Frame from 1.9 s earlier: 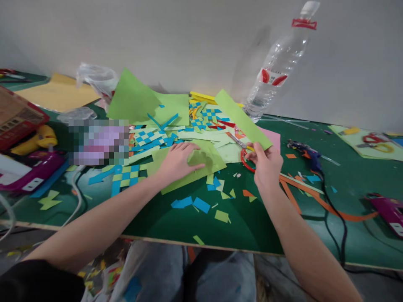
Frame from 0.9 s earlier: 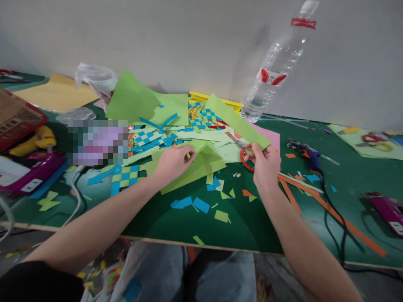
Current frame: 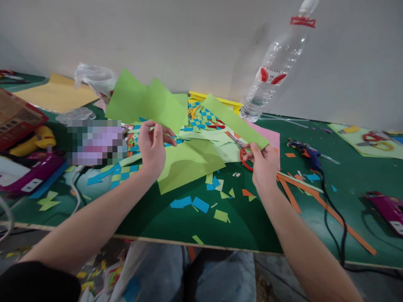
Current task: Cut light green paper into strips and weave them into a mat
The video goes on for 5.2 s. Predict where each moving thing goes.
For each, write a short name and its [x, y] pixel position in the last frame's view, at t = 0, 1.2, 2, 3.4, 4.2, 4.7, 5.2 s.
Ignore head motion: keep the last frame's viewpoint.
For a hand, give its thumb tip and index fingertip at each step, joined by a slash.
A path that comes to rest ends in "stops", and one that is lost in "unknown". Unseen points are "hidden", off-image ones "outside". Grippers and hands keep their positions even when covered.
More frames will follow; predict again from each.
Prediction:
long light green paper strip: [236, 122] [207, 150] [201, 157] [199, 156] stops
wide light green paper piece: [161, 107] [158, 123] stops
left hand: [162, 123]/[160, 129] [157, 126]/[156, 117] [197, 155]/[201, 147] [201, 163]/[204, 155] [200, 167]/[205, 159] [201, 164]/[199, 155] [197, 160]/[201, 151]
right hand: [252, 141]/[252, 143] [232, 152]/[233, 155] [221, 163]/[222, 148] [211, 181]/[216, 184] [252, 150]/[256, 144] [246, 155]/[253, 151] [252, 150]/[258, 144]

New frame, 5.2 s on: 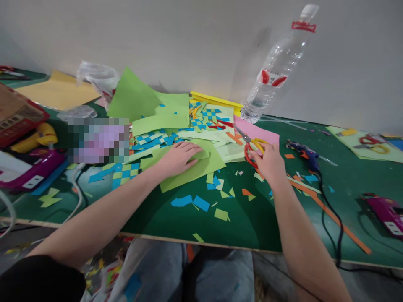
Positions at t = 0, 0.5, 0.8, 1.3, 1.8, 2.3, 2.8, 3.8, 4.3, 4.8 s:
scissors with red and yellow handles: [250, 145] [244, 145] [236, 157] [233, 163] [231, 163] [231, 164] [225, 165] [229, 166] [226, 165] [225, 165]
left hand: [198, 159]/[202, 151] [195, 156]/[198, 154] [190, 155]/[198, 153] [194, 155]/[200, 153] [189, 156]/[205, 158] [188, 157]/[204, 157] [187, 157]/[205, 157] [194, 155]/[202, 155] stops
right hand: [252, 151]/[258, 145] [244, 157]/[252, 144] [237, 165]/[239, 152] [237, 172]/[235, 158] [238, 170]/[232, 156] [237, 171]/[233, 158] [230, 174]/[228, 160] [237, 174]/[233, 162] [232, 173]/[228, 159] [232, 172]/[227, 159]

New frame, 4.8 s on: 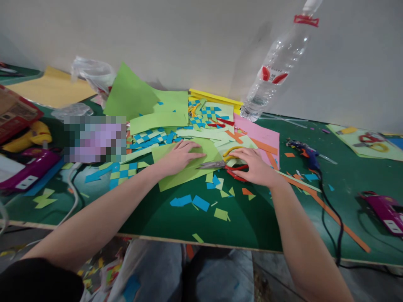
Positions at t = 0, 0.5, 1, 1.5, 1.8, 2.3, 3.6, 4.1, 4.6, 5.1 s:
scissors with red and yellow handles: [225, 164] [224, 166] [220, 167] [222, 168] [224, 166] [221, 166] [223, 168] [221, 169] [217, 172] [230, 154]
left hand: [191, 156]/[205, 156] [192, 156]/[205, 156] [195, 156]/[203, 151] [198, 158]/[197, 160] [196, 160]/[201, 161] [189, 158]/[206, 158] [197, 156]/[208, 153] [195, 159]/[206, 158] [190, 159]/[207, 160] [188, 147]/[197, 144]
right hand: [232, 171]/[227, 157] [230, 172]/[225, 159] [226, 174]/[222, 160] [229, 174]/[224, 161] [232, 172]/[227, 160] [228, 173]/[224, 160] [231, 175]/[226, 163] [228, 176]/[223, 164] [227, 177]/[221, 166] [236, 163]/[233, 149]

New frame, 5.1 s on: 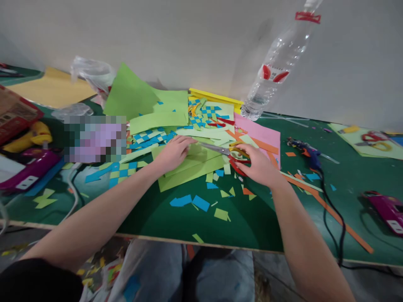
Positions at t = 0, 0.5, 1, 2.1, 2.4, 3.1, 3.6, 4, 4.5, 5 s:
scissors with red and yellow handles: [230, 154] [226, 167] [227, 171] [221, 172] [223, 170] [223, 166] [222, 167] [221, 168] [219, 170] [216, 171]
left hand: [188, 147]/[197, 143] [191, 150]/[197, 146] [191, 151]/[197, 147] [196, 155]/[201, 150] [198, 158]/[203, 159] [191, 159]/[206, 159] stops
right hand: [236, 163]/[233, 149] [234, 179]/[232, 161] [235, 181]/[231, 165] [229, 181]/[223, 166] [231, 179]/[225, 165] [231, 175]/[226, 161] [230, 175]/[224, 161] [228, 175]/[223, 162] [225, 177]/[221, 165] [223, 178]/[219, 166]

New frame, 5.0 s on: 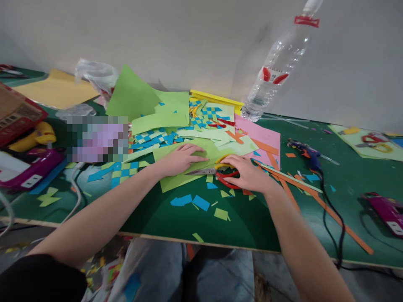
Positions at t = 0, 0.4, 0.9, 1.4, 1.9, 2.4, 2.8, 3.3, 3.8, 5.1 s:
scissors with red and yellow handles: [217, 171] [216, 173] [213, 174] [209, 175] [220, 161] [249, 143] [253, 146] stops
long light green paper strip: [202, 159] [202, 159] [202, 159] [202, 159] [202, 159] [201, 153] [203, 150] [205, 147] [204, 145] [204, 153]
left hand: [191, 159]/[207, 160] [191, 159]/[208, 160] [193, 159]/[208, 160] [194, 160]/[207, 160] [193, 152]/[201, 149] [202, 168]/[205, 155] [199, 163]/[204, 156] [195, 159]/[204, 152] [193, 155]/[203, 152] [198, 161]/[200, 159]
right hand: [223, 178]/[219, 166] [223, 179]/[218, 168] [220, 181]/[216, 169] [218, 182]/[213, 171] [227, 169]/[225, 155] [251, 151]/[258, 145] [256, 152]/[263, 142] [226, 160]/[221, 149] [210, 157]/[207, 144] [211, 161]/[211, 157]

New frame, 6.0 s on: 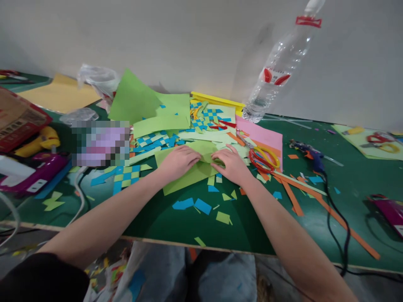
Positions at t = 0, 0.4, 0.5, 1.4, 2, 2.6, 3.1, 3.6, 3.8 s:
left hand: [199, 159]/[201, 160] [197, 158]/[198, 159] [196, 158]/[198, 159] [196, 157]/[196, 157] [199, 164]/[199, 156] [199, 163]/[201, 152] [198, 159]/[200, 153] [198, 159]/[202, 151] [194, 156]/[198, 148]
right hand: [211, 163]/[211, 162] [214, 159]/[210, 161] [216, 158]/[211, 160] [218, 160]/[217, 163] [211, 166]/[214, 159] [210, 166]/[212, 155] [211, 161]/[214, 153] [217, 155]/[215, 156] [222, 150]/[219, 152]

